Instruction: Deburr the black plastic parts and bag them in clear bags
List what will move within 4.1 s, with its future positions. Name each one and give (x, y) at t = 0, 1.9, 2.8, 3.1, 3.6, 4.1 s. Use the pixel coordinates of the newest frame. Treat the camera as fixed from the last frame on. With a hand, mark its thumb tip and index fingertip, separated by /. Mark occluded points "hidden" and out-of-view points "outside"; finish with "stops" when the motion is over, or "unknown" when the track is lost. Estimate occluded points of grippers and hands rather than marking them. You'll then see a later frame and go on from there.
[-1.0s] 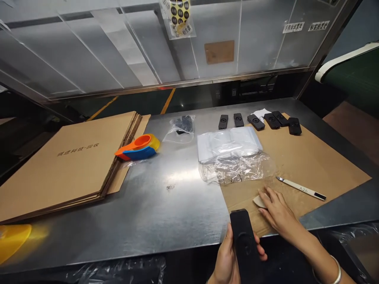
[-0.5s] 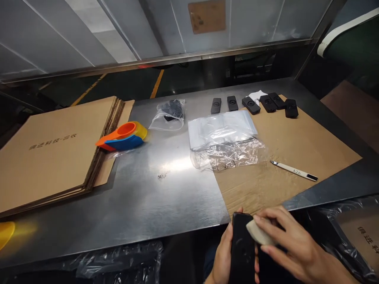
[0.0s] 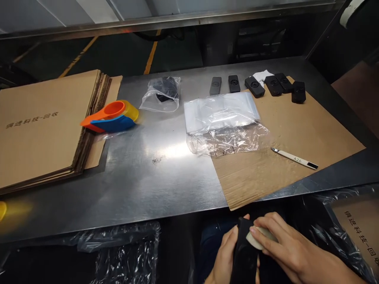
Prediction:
black rectangular plastic part: (245, 254) (252, 252) (253, 261) (239, 229) (227, 211) (233, 202)
beige sanding block: (259, 237) (255, 205) (247, 230) (256, 225) (263, 193) (265, 163)
left hand: (237, 226)/(256, 231) (238, 225)/(253, 219) (242, 221)/(267, 261) (227, 203)/(244, 205) (215, 193)/(230, 186) (232, 214)/(232, 187)
right hand: (272, 248)/(247, 233) (261, 216)/(249, 199) (261, 238)/(237, 227) (264, 234)/(246, 213) (268, 201)/(260, 184) (261, 183)/(254, 169)

